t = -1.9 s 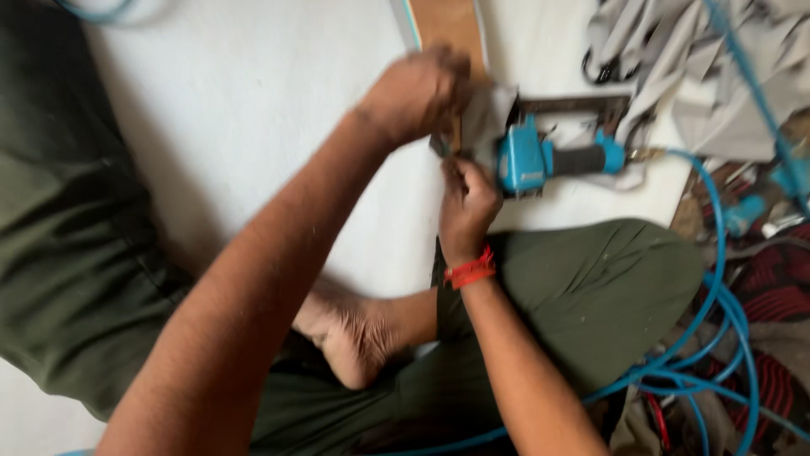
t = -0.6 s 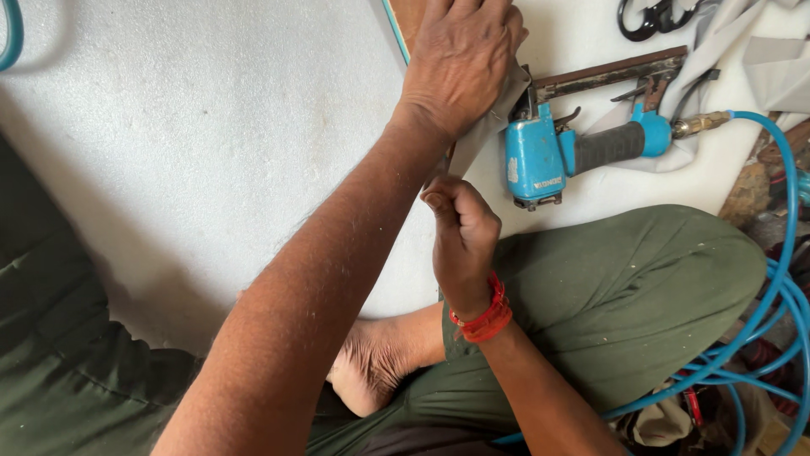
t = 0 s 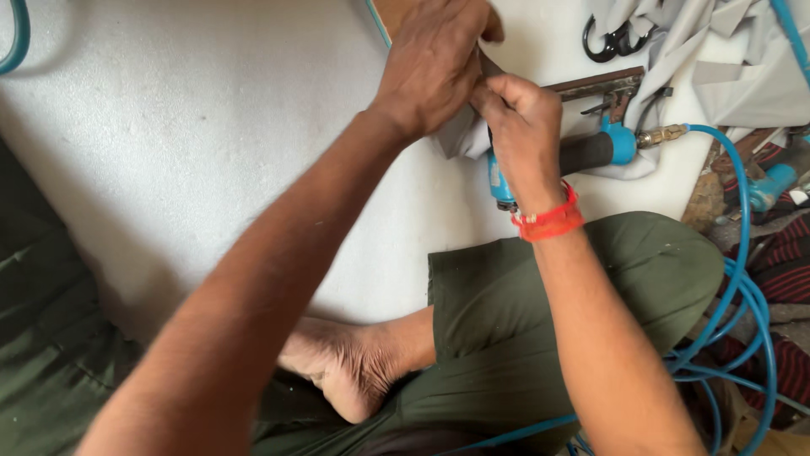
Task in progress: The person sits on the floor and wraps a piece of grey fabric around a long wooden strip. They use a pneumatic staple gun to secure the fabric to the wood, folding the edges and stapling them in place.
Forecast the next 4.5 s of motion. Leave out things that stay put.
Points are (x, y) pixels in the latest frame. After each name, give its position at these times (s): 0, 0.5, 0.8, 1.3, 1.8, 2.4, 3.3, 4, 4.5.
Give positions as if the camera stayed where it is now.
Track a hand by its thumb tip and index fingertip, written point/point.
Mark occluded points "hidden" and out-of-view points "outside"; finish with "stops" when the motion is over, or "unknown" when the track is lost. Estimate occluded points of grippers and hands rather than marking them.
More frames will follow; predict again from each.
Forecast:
wooden strip with grey fabric cover: (411, 25) (428, 24) (425, 26) (425, 19) (423, 19) (418, 15) (416, 7) outside outside
blue pneumatic staple gun: (567, 142) (567, 142) (567, 142) (564, 146) (538, 152) (534, 153) (536, 134) (590, 185) (590, 185)
left hand: (471, 55)/(481, 41) (462, 130)/(455, 103) (467, 118)/(457, 111) (462, 106)/(453, 107) (461, 106)/(453, 101) (459, 109)/(451, 104) (453, 100)/(451, 106) (449, 112)/(454, 101) (404, 207)/(402, 196)
right hand: (476, 92)/(470, 92) (472, 89)/(468, 88) (484, 119)/(487, 94) (574, 185)/(554, 116) (540, 187)/(553, 168) (545, 182)/(536, 148) (547, 161)/(536, 129) (623, 210)/(596, 148) (411, 60)/(419, 28)

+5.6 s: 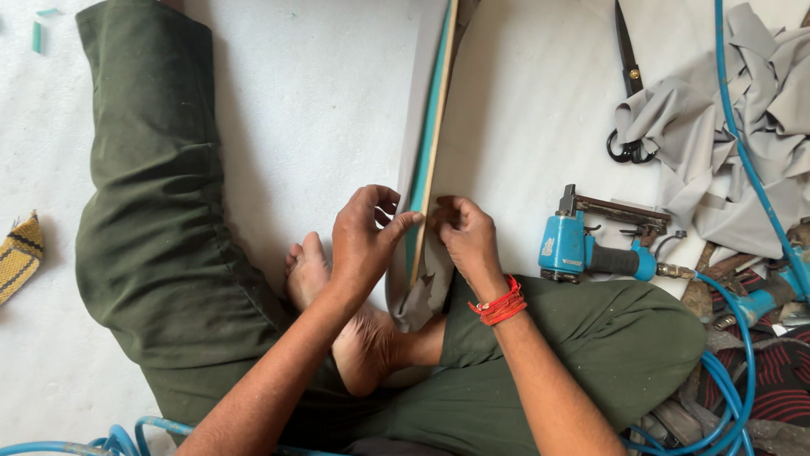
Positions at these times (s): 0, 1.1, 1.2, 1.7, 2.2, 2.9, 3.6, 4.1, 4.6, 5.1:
wooden strip with grey fabric cover: (428, 133) (420, 124) (420, 125) (424, 120) (432, 118) (448, 125) (446, 122) (443, 122) (449, 115) (445, 122)
left hand: (422, 215)/(396, 198) (402, 164)/(398, 163) (403, 163)/(399, 162) (418, 163)/(411, 167) (437, 186)/(427, 171) (441, 202)/(454, 167) (442, 203)/(455, 168) (439, 202)/(452, 178) (443, 211)/(447, 199) (443, 212)/(447, 206)
right hand: (435, 214)/(435, 199) (404, 189)/(411, 158) (407, 189)/(413, 157) (428, 152)/(422, 150) (426, 136)/(434, 153) (456, 144)/(459, 155) (455, 142)/(458, 155) (451, 145)/(456, 153) (442, 149)/(452, 157) (442, 153)/(450, 144)

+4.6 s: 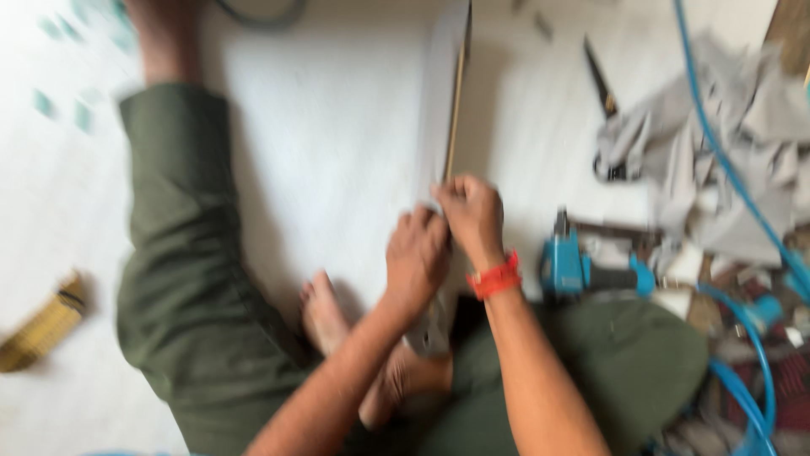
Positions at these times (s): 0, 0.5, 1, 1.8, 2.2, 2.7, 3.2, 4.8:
wooden strip with grey fabric cover: (439, 165) (437, 170) (437, 182) (434, 189) (437, 187) (444, 181) (446, 179) (437, 190)
left hand: (442, 250)/(444, 239) (442, 251)/(445, 245) (440, 250)/(443, 241) (410, 164)/(398, 139) (432, 153)/(416, 123) (451, 170)/(428, 132) (459, 183)/(439, 140) unknown
right hand: (436, 194)/(446, 200) (437, 197)/(444, 188) (438, 193)/(448, 203) (449, 189)/(449, 202) (454, 193)/(449, 203) (460, 195)/(454, 203) (465, 197)/(455, 198) (454, 198)/(450, 202)

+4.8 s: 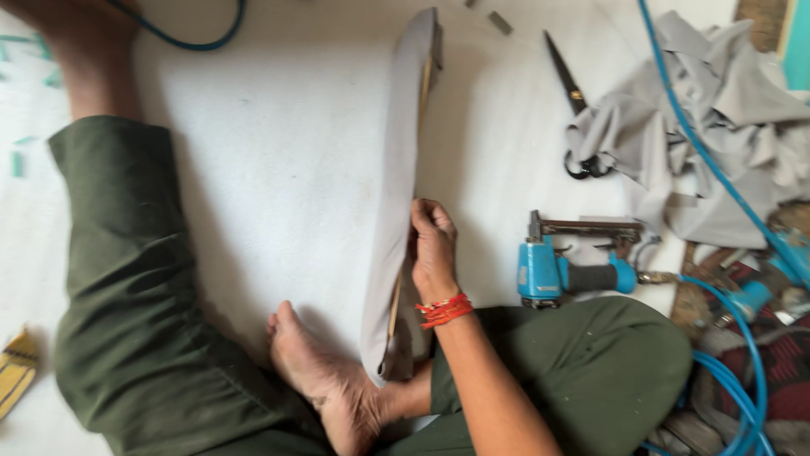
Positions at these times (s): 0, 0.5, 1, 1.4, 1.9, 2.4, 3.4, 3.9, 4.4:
wooden strip with grey fabric cover: (399, 196) (396, 201) (391, 201) (392, 207) (390, 195) (371, 216) (356, 287) (363, 277) (369, 274)
right hand: (417, 203)/(413, 207) (414, 201)/(410, 208) (411, 203)/(405, 208) (412, 204)/(406, 210) (408, 210)/(401, 204) (396, 230)/(415, 212) (397, 153)/(401, 146) (428, 138)/(427, 137) (409, 149)/(415, 148)

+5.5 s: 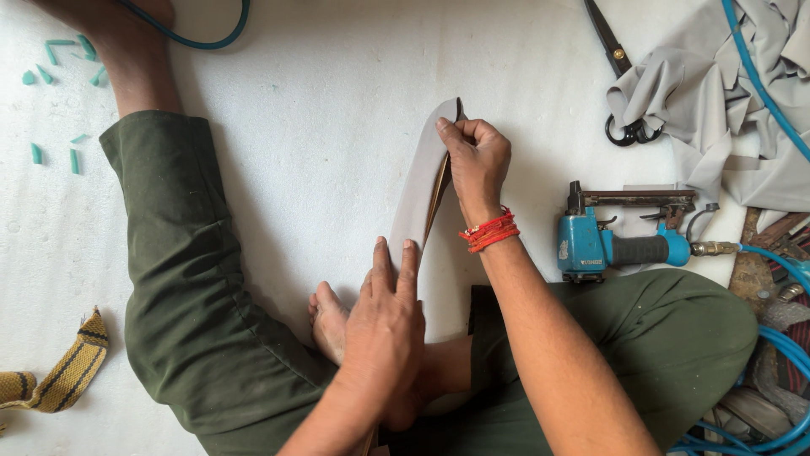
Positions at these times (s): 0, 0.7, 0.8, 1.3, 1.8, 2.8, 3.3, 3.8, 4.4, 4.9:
left hand: (405, 311)/(402, 244) (456, 96)/(464, 88) (459, 94)/(464, 83) (470, 106)/(466, 83) (470, 107)/(463, 83) (453, 108)/(439, 84) (465, 101)/(460, 84) (472, 137)/(447, 84) (439, 135)/(424, 105) (440, 128)/(441, 92)
right hand: (441, 119)/(443, 133) (465, 119)/(453, 135) (466, 120)/(455, 138) (480, 120)/(460, 146) (472, 131)/(459, 142) (474, 128)/(458, 144) (472, 126)/(456, 140) (475, 132)/(457, 134) (458, 123)/(444, 140) (458, 127)/(444, 137)

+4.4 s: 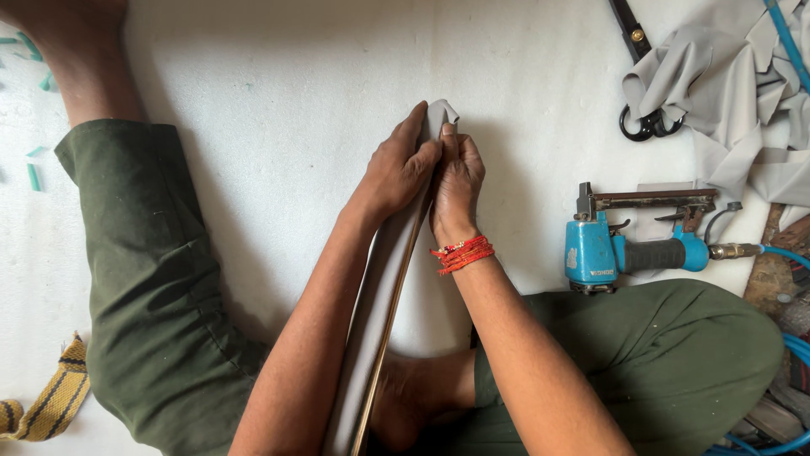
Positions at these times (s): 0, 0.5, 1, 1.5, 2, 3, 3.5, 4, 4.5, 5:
blue pneumatic staple gun: (629, 242) (629, 242) (629, 242) (629, 242) (629, 242) (629, 242) (629, 242) (629, 242) (620, 176) (525, 144)
left hand: (434, 142)/(417, 105) (435, 136)/(436, 93) (433, 138)/(434, 95) (438, 142)/(423, 96) (436, 89)/(433, 84) (413, 133)/(402, 98) (414, 139)/(397, 110) (407, 141)/(395, 113) (404, 145)/(390, 115) (406, 149)/(388, 116)
right hand: (455, 128)/(439, 147) (456, 132)/(440, 143) (450, 133)/(439, 135) (453, 129)/(443, 134) (449, 129)/(438, 137) (428, 129)/(421, 132) (427, 133)/(418, 134) (628, 293)/(640, 184) (608, 212)/(638, 150) (506, 181)/(517, 161)

